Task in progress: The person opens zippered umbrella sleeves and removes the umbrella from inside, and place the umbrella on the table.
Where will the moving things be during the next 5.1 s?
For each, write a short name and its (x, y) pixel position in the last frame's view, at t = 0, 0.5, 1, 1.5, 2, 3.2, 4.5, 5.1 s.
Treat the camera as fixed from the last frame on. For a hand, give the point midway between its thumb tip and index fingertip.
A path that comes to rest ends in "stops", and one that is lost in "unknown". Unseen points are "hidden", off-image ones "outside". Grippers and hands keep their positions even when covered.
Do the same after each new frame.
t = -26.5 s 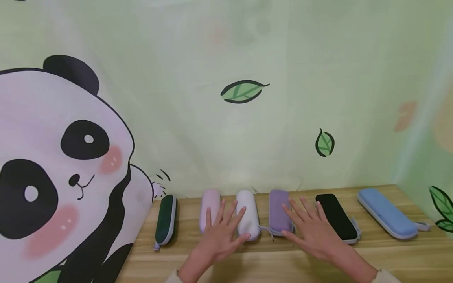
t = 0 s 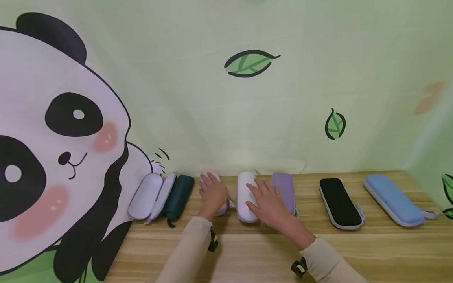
pink zippered umbrella case: (214, 193) (208, 201) (208, 213) (215, 228) (219, 232) (215, 236) (216, 242) (220, 253)
left hand: (213, 175) (213, 184) (216, 196) (219, 223) (233, 218) (218, 217) (222, 239) (225, 251)
right hand: (244, 190) (242, 195) (236, 206) (238, 204) (242, 200) (245, 201) (232, 212) (233, 221)

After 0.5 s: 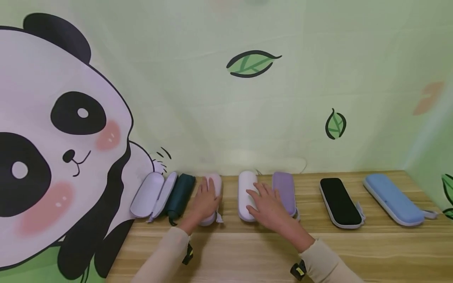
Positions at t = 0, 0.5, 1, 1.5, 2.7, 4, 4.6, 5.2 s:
pink zippered umbrella case: (210, 200) (210, 212) (216, 226) (220, 230) (216, 234) (217, 240) (221, 251) (219, 238)
left hand: (214, 183) (217, 195) (220, 222) (234, 216) (219, 215) (224, 238) (226, 249) (225, 228)
right hand: (244, 194) (237, 205) (239, 203) (243, 199) (246, 200) (233, 211) (234, 220) (240, 222)

